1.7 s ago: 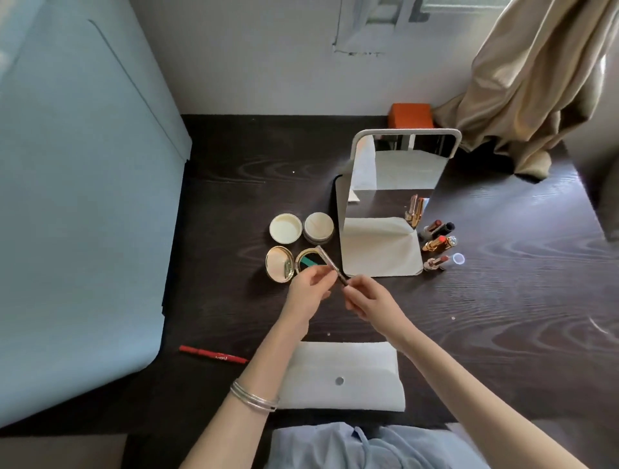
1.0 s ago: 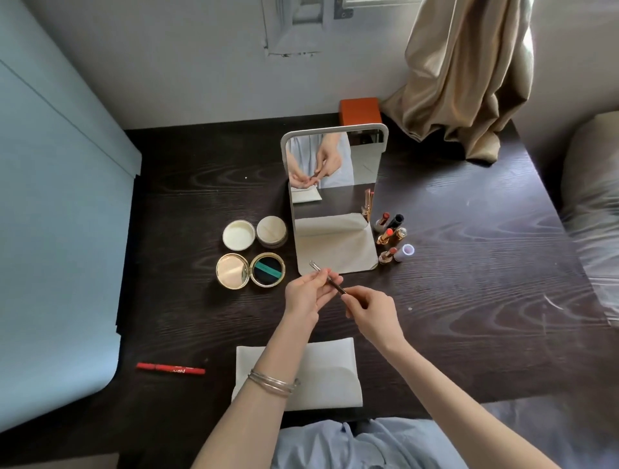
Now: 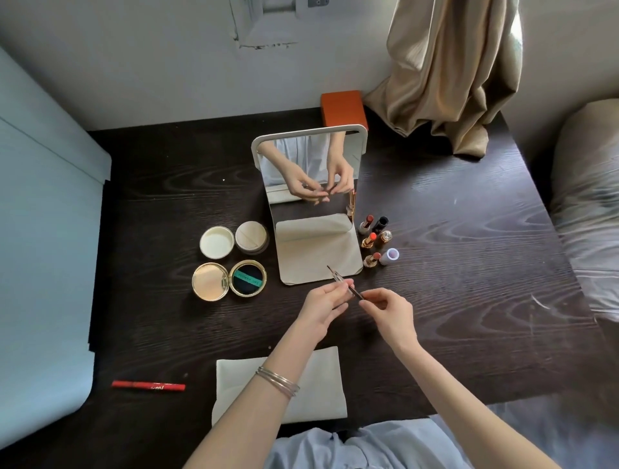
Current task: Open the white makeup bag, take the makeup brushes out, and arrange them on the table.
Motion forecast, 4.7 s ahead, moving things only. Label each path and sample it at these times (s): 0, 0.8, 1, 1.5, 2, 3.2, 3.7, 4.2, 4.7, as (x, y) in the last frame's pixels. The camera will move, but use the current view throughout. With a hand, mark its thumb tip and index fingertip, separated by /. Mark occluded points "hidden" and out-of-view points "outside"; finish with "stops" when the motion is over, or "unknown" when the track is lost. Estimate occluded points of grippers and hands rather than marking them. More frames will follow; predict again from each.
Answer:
black eyebrow pencil: (363, 299) (375, 281) stops
clear pencil cap: (336, 277) (339, 272) (351, 278) (379, 291) (405, 285) (403, 253) stops
left hand: (346, 287)/(355, 283) (349, 281)/(353, 280) (359, 287)/(362, 287) (376, 286)/(378, 282) (399, 288)/(393, 269) (364, 300)/(370, 297) (363, 297)/(369, 294) (323, 310)/(328, 303) (157, 379)/(172, 358)
right hand: (361, 302)/(360, 295) (377, 285)/(381, 278) (378, 284)/(378, 277) (377, 301)/(378, 293) (399, 289)/(402, 285) (400, 261)/(398, 259) (400, 266)/(403, 252) (333, 305)/(340, 292) (189, 365)/(193, 347)

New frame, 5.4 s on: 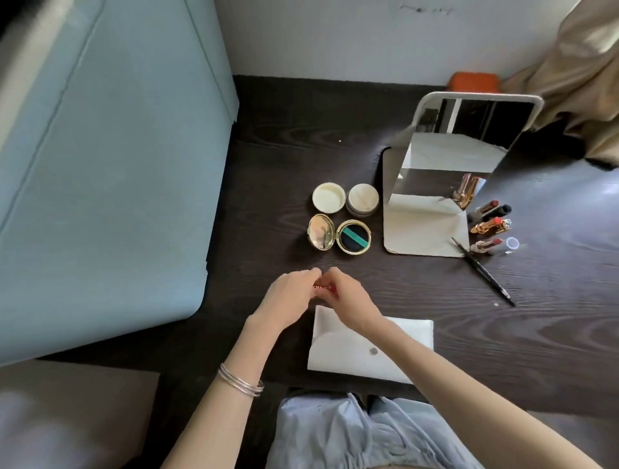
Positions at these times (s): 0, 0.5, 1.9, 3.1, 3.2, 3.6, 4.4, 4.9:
red eyeliner pen: (318, 289) hidden (517, 314) (461, 272) (462, 272) (462, 271) stops
left hand: (318, 287)/(318, 284) (417, 283)/(408, 292) (394, 253)/(389, 269) (459, 263)/(439, 263) (460, 261)/(446, 262) (462, 260)/(450, 266) (464, 265)/(457, 268) (463, 266)/(455, 271)
right hand: (314, 286)/(318, 283) (421, 284)/(423, 288) (501, 311)/(517, 328) (466, 271)/(468, 271) (463, 273)/(467, 274) (465, 287)/(474, 286) (470, 274)/(474, 268) (475, 272)/(476, 270)

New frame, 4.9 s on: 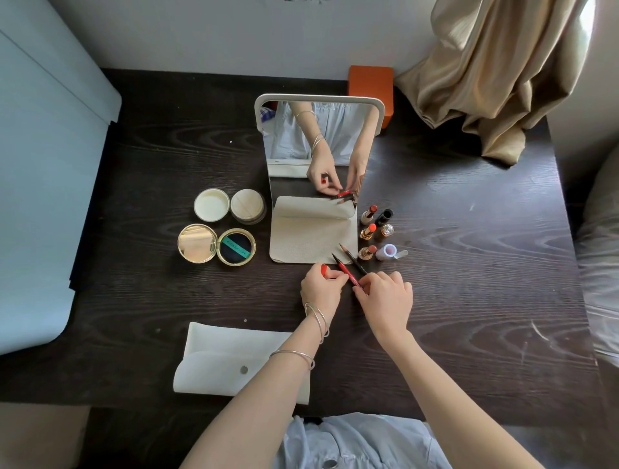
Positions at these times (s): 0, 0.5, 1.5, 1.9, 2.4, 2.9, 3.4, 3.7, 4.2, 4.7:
red pen cap: (325, 270) (326, 270) (325, 272) (352, 277) (388, 283) (418, 264) (416, 258) stops
left hand: (347, 274)/(338, 280) (345, 275)/(339, 277) (342, 278)/(337, 279) (352, 279)/(355, 277) (386, 288)/(386, 282) (386, 286)/(394, 280) (381, 289)/(391, 284) (378, 288)/(389, 283) (374, 290)/(385, 285) (369, 290)/(380, 282)
right hand: (358, 280)/(363, 277) (358, 281)/(364, 276) (357, 278)/(365, 274) (355, 279)/(351, 269) (384, 285)/(389, 281) (415, 267)/(414, 264) (413, 262)/(412, 256) (412, 261)/(413, 256) (412, 258)/(412, 253) (411, 270)/(422, 264)

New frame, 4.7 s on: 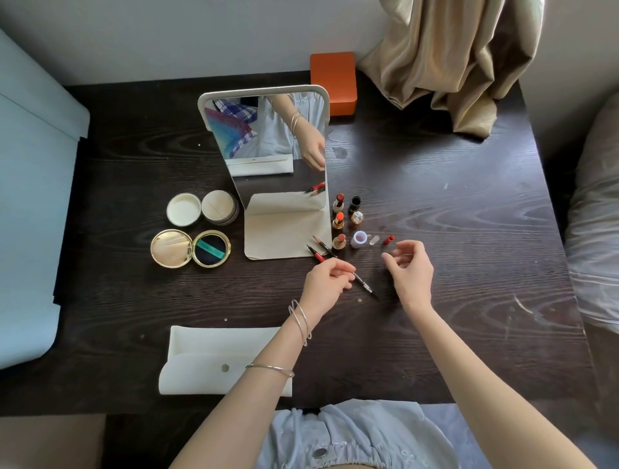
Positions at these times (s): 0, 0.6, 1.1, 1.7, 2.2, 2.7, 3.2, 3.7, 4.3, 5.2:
white makeup bag: (226, 362) (226, 362) (213, 361) (233, 357) (232, 362) (240, 358) (242, 354) (239, 352) (235, 352) (233, 357)
left hand: (343, 279)/(353, 269) (221, 334)/(229, 319) (227, 362)/(223, 347) (243, 357)/(253, 334) (239, 362)/(249, 346) (222, 366)/(240, 349) (226, 357)/(236, 342) (212, 343)/(197, 350) (203, 348)/(199, 340) (198, 335)/(204, 339)
right hand: (385, 255)/(396, 247) (242, 360)/(242, 348) (227, 357)/(232, 348) (240, 349)/(270, 306) (247, 354)/(253, 335) (291, 348)/(304, 309) (267, 345)/(267, 339) (256, 346)/(253, 343) (244, 353)/(231, 356) (223, 339)/(218, 340)

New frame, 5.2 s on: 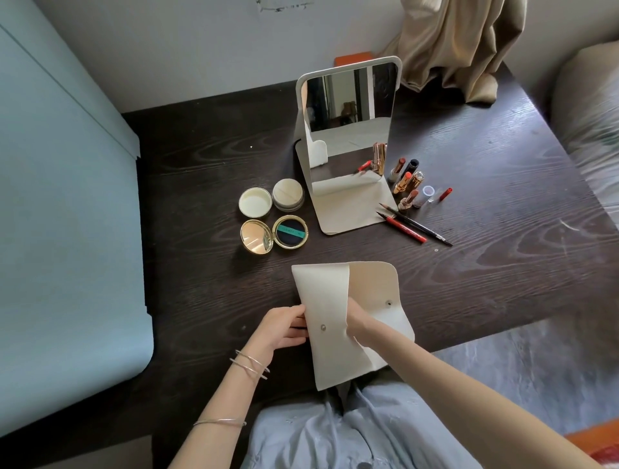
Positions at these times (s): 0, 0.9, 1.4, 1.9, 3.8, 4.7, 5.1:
white makeup bag: (343, 322) (356, 314) (357, 316) (359, 316) (359, 316) (365, 340) (368, 310)
bunch of pink makeup brushes: hidden hidden (407, 299) (383, 335) (352, 277) (296, 314) (294, 300)
left hand: (308, 306)/(312, 311) (322, 303)/(321, 303) (320, 302)/(310, 296) (342, 311)/(378, 278) (361, 300)/(359, 288) (307, 330)/(308, 329) (304, 313)/(300, 307)
right hand: (324, 312)/(317, 316) (345, 305)/(345, 309) (388, 289)/(386, 287) (348, 323)/(350, 322) (326, 292)/(332, 277) (358, 280)/(375, 277) (403, 259)/(414, 269)

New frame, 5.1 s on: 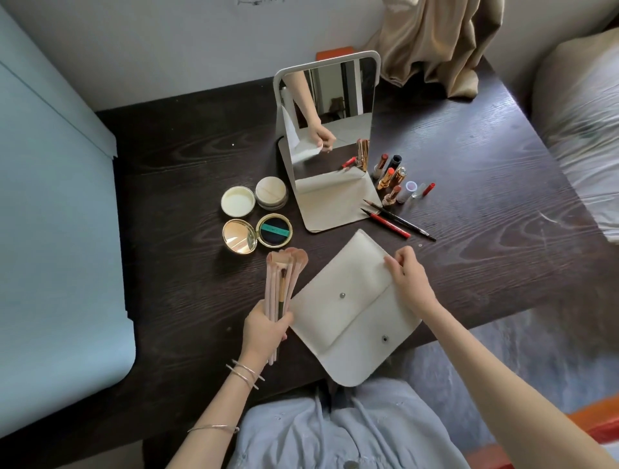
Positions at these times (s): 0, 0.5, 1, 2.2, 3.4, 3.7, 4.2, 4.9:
white makeup bag: (354, 308) (348, 298) stops
bunch of pink makeup brushes: (279, 300) (300, 300) (299, 304) (342, 294) (337, 301) (354, 298) (342, 303) (350, 291)
large pink powder brush: hidden hidden hidden (360, 281) (391, 281) stops
left hand: (289, 312)/(286, 307) (300, 317)/(289, 303) (303, 320)/(289, 301) (360, 298)/(362, 293) (354, 299)/(353, 298) (375, 296)/(373, 287) (359, 305)/(353, 307) (369, 291)/(363, 289)
right hand: (387, 256)/(398, 265) (396, 269)/(402, 278) (392, 268)/(401, 278) (353, 287)/(351, 292) (381, 280)/(401, 284) (358, 284)/(364, 295) (368, 275)/(386, 285) (369, 280)/(380, 282)

